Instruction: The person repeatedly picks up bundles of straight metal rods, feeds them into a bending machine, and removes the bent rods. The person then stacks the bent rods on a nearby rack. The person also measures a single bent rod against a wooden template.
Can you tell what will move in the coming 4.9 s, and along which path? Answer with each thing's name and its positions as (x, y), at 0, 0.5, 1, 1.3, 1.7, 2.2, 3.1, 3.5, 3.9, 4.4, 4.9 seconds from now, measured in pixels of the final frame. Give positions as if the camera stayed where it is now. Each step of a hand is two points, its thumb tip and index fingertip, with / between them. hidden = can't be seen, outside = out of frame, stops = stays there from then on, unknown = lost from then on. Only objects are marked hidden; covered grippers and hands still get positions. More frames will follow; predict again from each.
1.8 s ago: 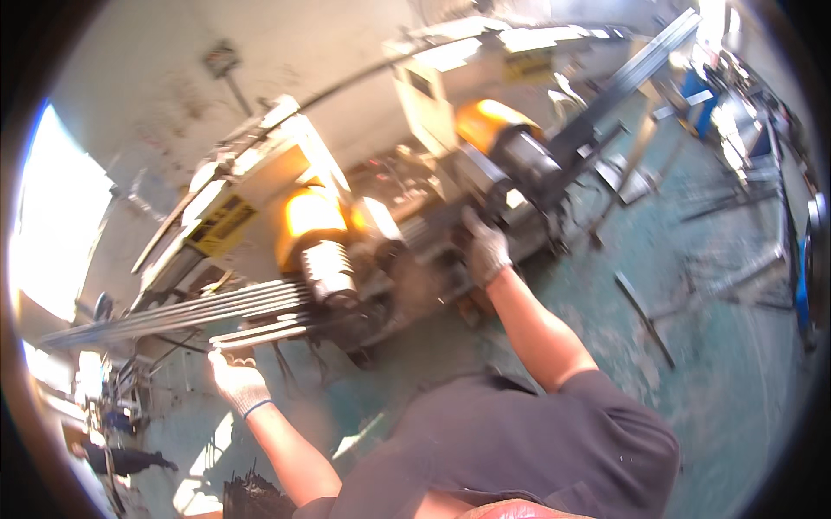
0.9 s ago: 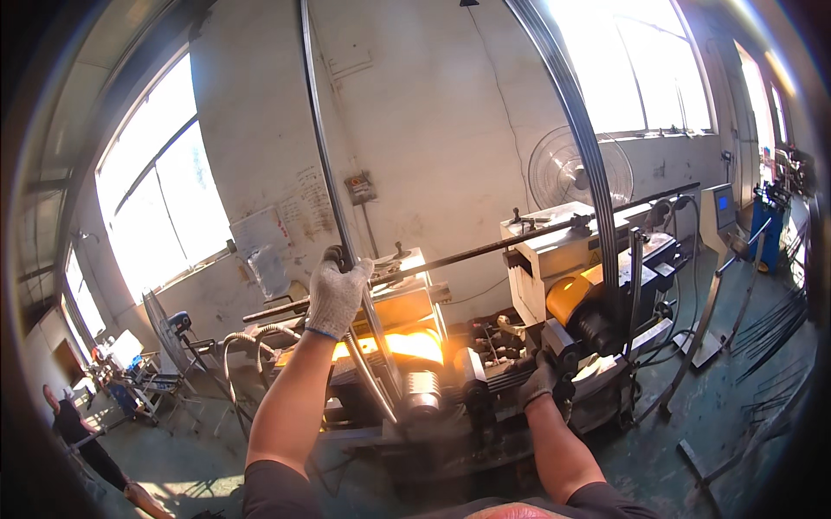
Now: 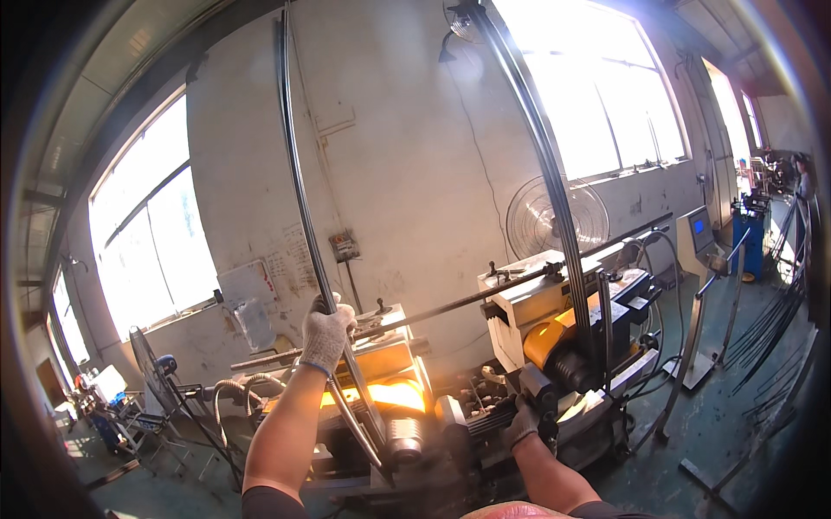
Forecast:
bundle of metal rods: (491, 420) (491, 420) (493, 424) (493, 423) (493, 429) (496, 425) (745, 438) hidden hidden hidden hidden
left hand: (348, 307)/(340, 298) (349, 302)/(339, 293) (332, 312)/(324, 300) (333, 325)/(329, 316) (332, 327)/(327, 317) (327, 322)/(321, 314) outside outside (674, 518)/(669, 516) outside unknown
right hand: (518, 393)/(513, 397) (519, 394)/(514, 396) (516, 400)/(513, 400) (519, 407)/(513, 404) (513, 410)/(508, 409) (515, 411)/(507, 410) (743, 421)/(735, 431) unknown

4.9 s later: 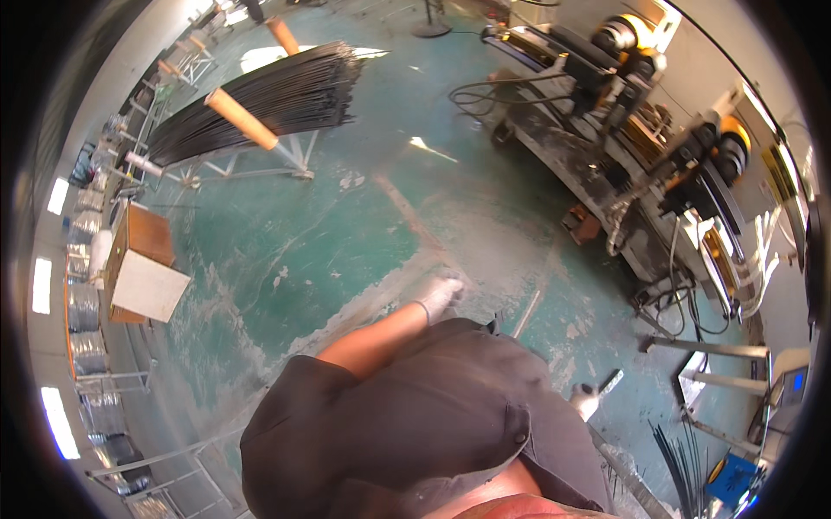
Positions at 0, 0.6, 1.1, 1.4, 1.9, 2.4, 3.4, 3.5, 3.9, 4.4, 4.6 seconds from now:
bundle of metal rods: hidden hidden hidden hidden hidden (260, 104) (266, 100) (273, 99) (277, 107) (323, 77) (386, 58)
left hand: (463, 285)/(464, 280) (367, 214)/(369, 217) (319, 152)/(320, 155) (292, 124)/(293, 127) (280, 146)/(283, 152) (279, 120)/(281, 125) (274, 100)/(280, 99) (272, 100)/(278, 99) (276, 106)/(280, 104) (277, 56)/(280, 54) (340, 31)/(343, 27)
right hand: (581, 387)/(584, 388) (530, 237)/(532, 242) (377, 98)/(386, 96) (334, 87)/(342, 76) (310, 93)/(320, 74) (311, 99)/(317, 96) (339, 79)/(350, 76) (372, 77)/(382, 73) (393, 97)/(399, 91) (536, 141)/(539, 139) (502, 112)/(511, 115)

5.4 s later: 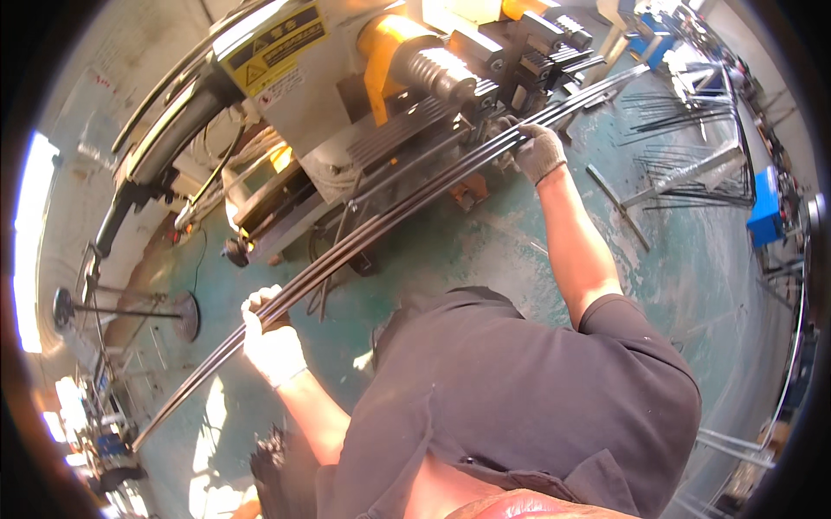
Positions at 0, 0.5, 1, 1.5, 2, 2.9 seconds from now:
bundle of metal rods: (400, 211) (433, 123) (459, 104) (480, 83) (477, 91) (433, 111)
left hand: (244, 314)/(250, 306) (228, 269)/(235, 258) (288, 214)/(300, 206) (254, 227)/(261, 215) (254, 227)/(262, 214) (191, 298)/(200, 290)
right hand: (520, 122)/(511, 118) (519, 66)/(513, 71) (493, 76)/(491, 81) (498, 70)/(497, 75) (517, 63)/(509, 66) (536, 81)/(535, 78)

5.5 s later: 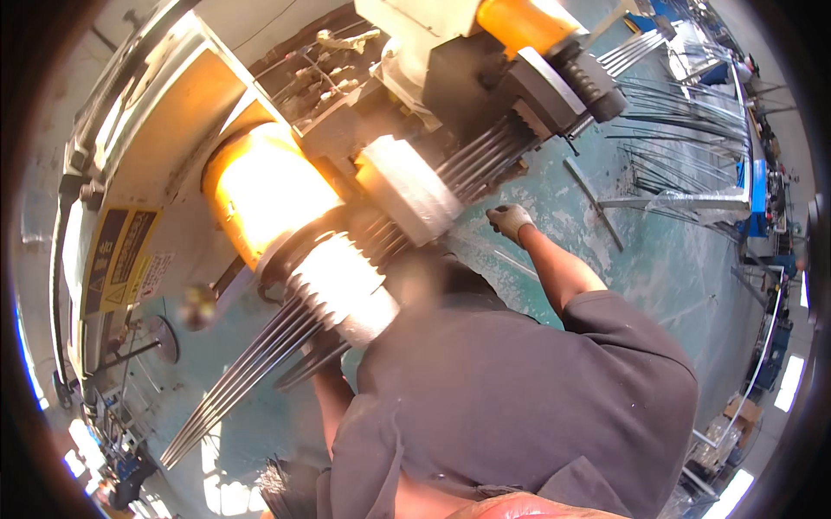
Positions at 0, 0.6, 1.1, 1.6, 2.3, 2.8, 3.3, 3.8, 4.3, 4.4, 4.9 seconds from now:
bundle of metal rods: (457, 176) (457, 176) (457, 176) (457, 176) (493, 188) (480, 177) (475, 172) (483, 176) (482, 181) (482, 183) (488, 188)
left hand: (300, 321)/(307, 308) (341, 331)/(340, 326) (320, 344)/(320, 340) (238, 379)/(223, 366) unknown
right hand: (489, 211)/(491, 218) (512, 274)/(516, 282) (484, 240)/(487, 239) (487, 184)/(480, 172) (486, 91)/(476, 92) (489, 90)/(475, 90) (488, 90)/(476, 83) (493, 91)/(484, 88) (478, 95)/(471, 96) (473, 100)/(469, 101) (465, 119)/(457, 116)

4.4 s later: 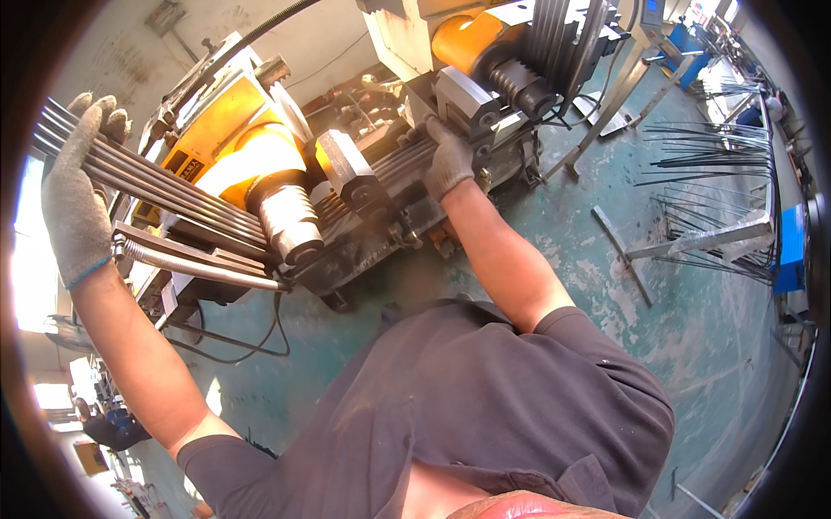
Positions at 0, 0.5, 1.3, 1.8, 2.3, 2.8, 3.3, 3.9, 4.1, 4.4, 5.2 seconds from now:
bundle of metal rods: (403, 166) (404, 169) (412, 166) (536, 231) (719, 277) (746, 245) (761, 213) hidden hidden hidden hidden
left hand: (94, 113)/(96, 100) (108, 150)/(107, 134) (98, 163)/(108, 158) (140, 379)/(117, 337) (500, 352)/(508, 346) (641, 315)/(635, 305) (639, 321)/(628, 314) (577, 409)/(569, 404) (536, 453)/(527, 448) (496, 481)/(489, 479) (377, 515)/(376, 511)
right hand: (434, 119)/(429, 120) (429, 136)/(423, 133) (430, 135)/(422, 134) (540, 189)/(528, 199) (730, 257)/(723, 261) (756, 232)/(756, 237) (765, 206)/(769, 212) (621, 293)/(620, 291) (605, 286)/(604, 283) (565, 332)/(566, 329) (316, 475)/(304, 462)

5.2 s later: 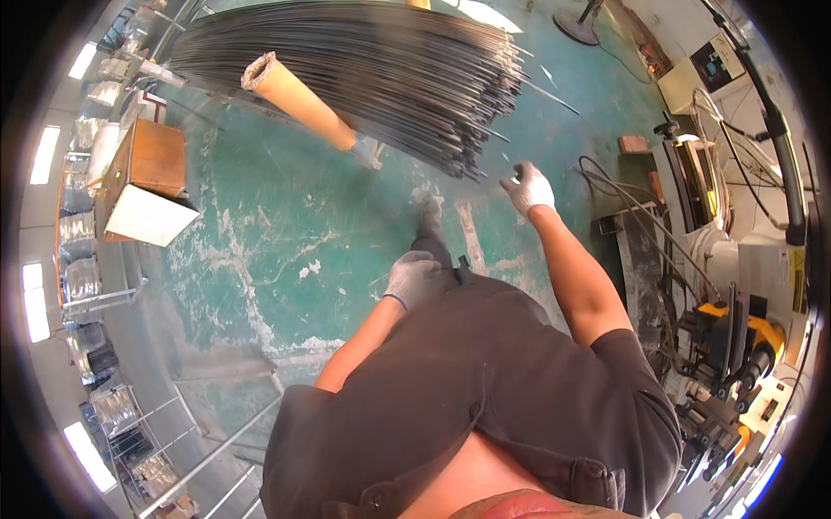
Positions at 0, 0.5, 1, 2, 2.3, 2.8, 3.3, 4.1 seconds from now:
bundle of metal rods: hidden hidden (342, 75) (347, 75) (371, 102) (399, 133) (468, 172) (398, 154)
left hand: (427, 256)/(426, 249) (339, 162)/(338, 161) (371, 170)/(372, 170) (370, 132)/(374, 133) (363, 96)/(373, 99) (397, 117)/(400, 116) (453, 149)/(458, 151) (394, 138)/(400, 141)
right hand: (504, 183)/(519, 169) (429, 127)/(448, 92) (435, 121)/(441, 120) (430, 112)/(447, 120) (573, 223)/(584, 220) (552, 242)/(564, 246) (597, 267)/(603, 281) (451, 130)/(452, 131)

